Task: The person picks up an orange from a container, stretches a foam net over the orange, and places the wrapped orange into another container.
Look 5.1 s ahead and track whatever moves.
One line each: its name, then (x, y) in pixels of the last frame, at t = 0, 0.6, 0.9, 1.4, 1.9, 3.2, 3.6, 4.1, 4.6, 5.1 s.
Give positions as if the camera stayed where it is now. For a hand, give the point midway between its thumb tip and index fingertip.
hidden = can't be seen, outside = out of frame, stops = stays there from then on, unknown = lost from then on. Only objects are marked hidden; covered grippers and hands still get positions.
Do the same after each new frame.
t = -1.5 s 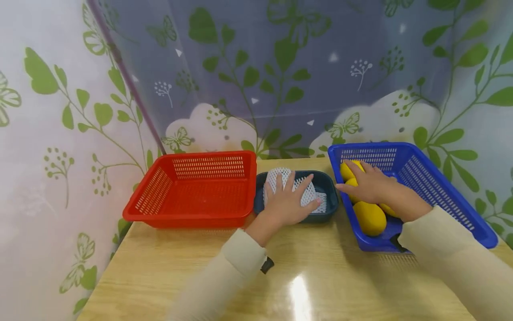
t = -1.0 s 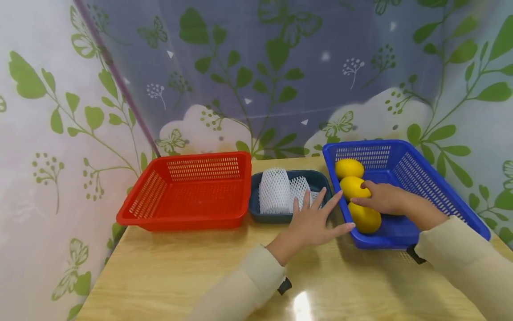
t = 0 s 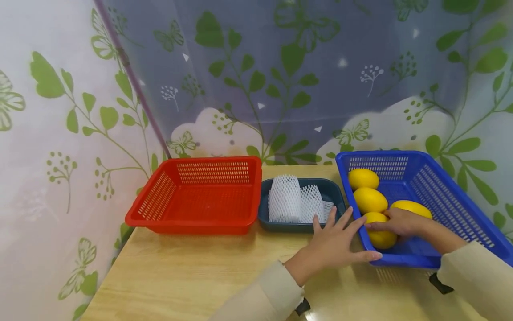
yellow orange: (379, 231) (379, 230) (379, 231) (382, 222) (365, 202) (300, 244) (301, 252) (301, 257) stops
left hand: (368, 228) (367, 229) (367, 230) (350, 215) (327, 192) (296, 235) (297, 241) (296, 247) stops
right hand: (367, 221) (367, 221) (367, 223) (373, 212) (359, 195) (299, 238) (300, 244) (300, 249) (303, 230) (296, 195)

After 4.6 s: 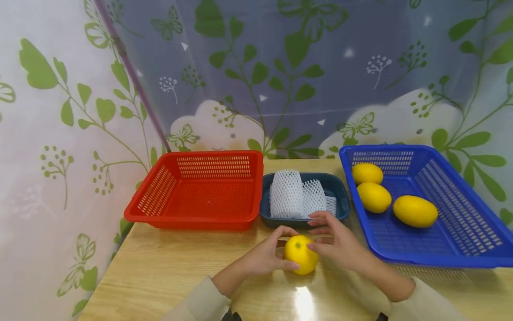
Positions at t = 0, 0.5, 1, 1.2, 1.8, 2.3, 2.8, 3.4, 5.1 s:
white foam net sleeve: (286, 193) (286, 193) (286, 193) (285, 191) (289, 183) (295, 185) (302, 189) (301, 193) (283, 222)
left hand: (295, 245) (299, 247) (300, 248) (300, 248) (300, 247) (298, 246) (288, 220) (285, 203) unknown
right hand: (305, 226) (299, 191) (296, 193) (297, 194) (302, 190) (308, 193) (313, 197) (305, 203) (305, 202)

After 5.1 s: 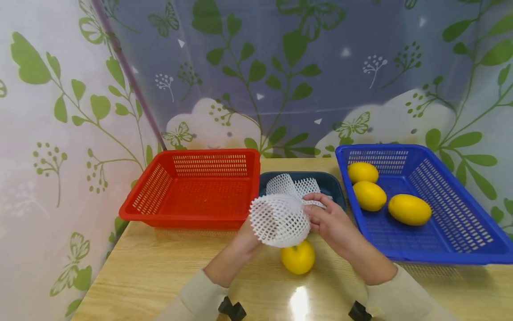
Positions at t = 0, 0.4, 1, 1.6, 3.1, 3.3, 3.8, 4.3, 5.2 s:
yellow orange: (297, 256) (297, 256) (297, 256) (297, 256) (297, 258) (296, 253) (299, 220) (296, 189) (292, 182)
white foam net sleeve: (280, 219) (281, 219) (301, 218) (297, 232) (297, 251) (296, 246) (299, 210) (295, 181) (293, 177)
right hand: (301, 200) (301, 211) (300, 218) (307, 223) (307, 238) (306, 234) (309, 206) (305, 179) (303, 178)

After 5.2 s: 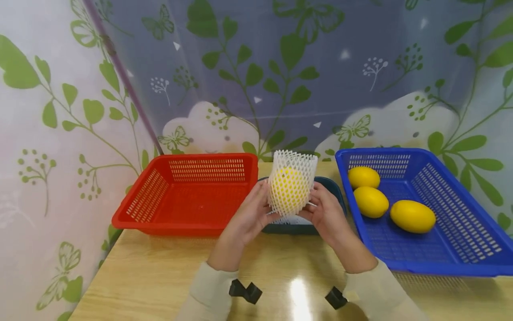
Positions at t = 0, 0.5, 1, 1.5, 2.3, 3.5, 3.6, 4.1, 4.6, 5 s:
white foam net sleeve: (291, 184) (291, 184) (294, 183) (294, 184) (290, 189) (292, 191) stops

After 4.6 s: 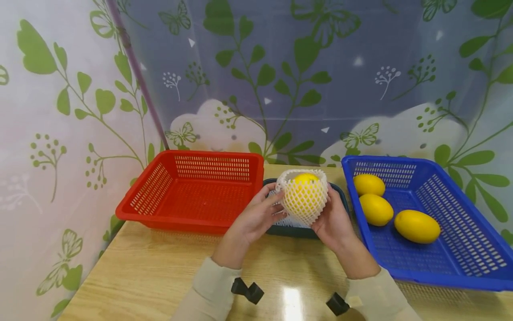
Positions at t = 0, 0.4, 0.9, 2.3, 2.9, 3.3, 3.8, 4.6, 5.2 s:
yellow orange: (305, 196) (300, 195) (296, 192) (305, 206) (303, 216) (299, 225) (295, 231) (296, 240) (294, 235)
white foam net sleeve: (304, 196) (300, 195) (297, 196) (305, 210) (303, 220) (299, 228) (295, 233) (295, 243) (294, 238)
left hand: (283, 187) (280, 185) (279, 185) (285, 204) (288, 202) (288, 208) (284, 215) (290, 221) (288, 217)
right hand: (314, 182) (308, 185) (306, 187) (308, 199) (310, 203) (306, 210) (304, 217) (303, 229) (301, 224)

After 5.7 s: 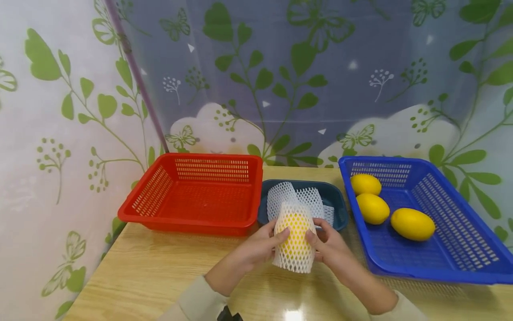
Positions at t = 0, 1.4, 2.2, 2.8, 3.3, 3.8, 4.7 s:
yellow orange: (294, 235) (202, 180) (172, 182) (173, 193) (175, 195) (177, 198) (178, 202)
white foam net sleeve: (294, 237) (202, 183) (175, 183) (176, 195) (179, 196) (180, 200) (181, 202)
left hand: (290, 221) (204, 168) (179, 179) (181, 189) (183, 190) (186, 180) (198, 160)
right hand: (303, 220) (251, 196) (245, 202) (245, 204) (246, 205) (246, 204) (268, 188)

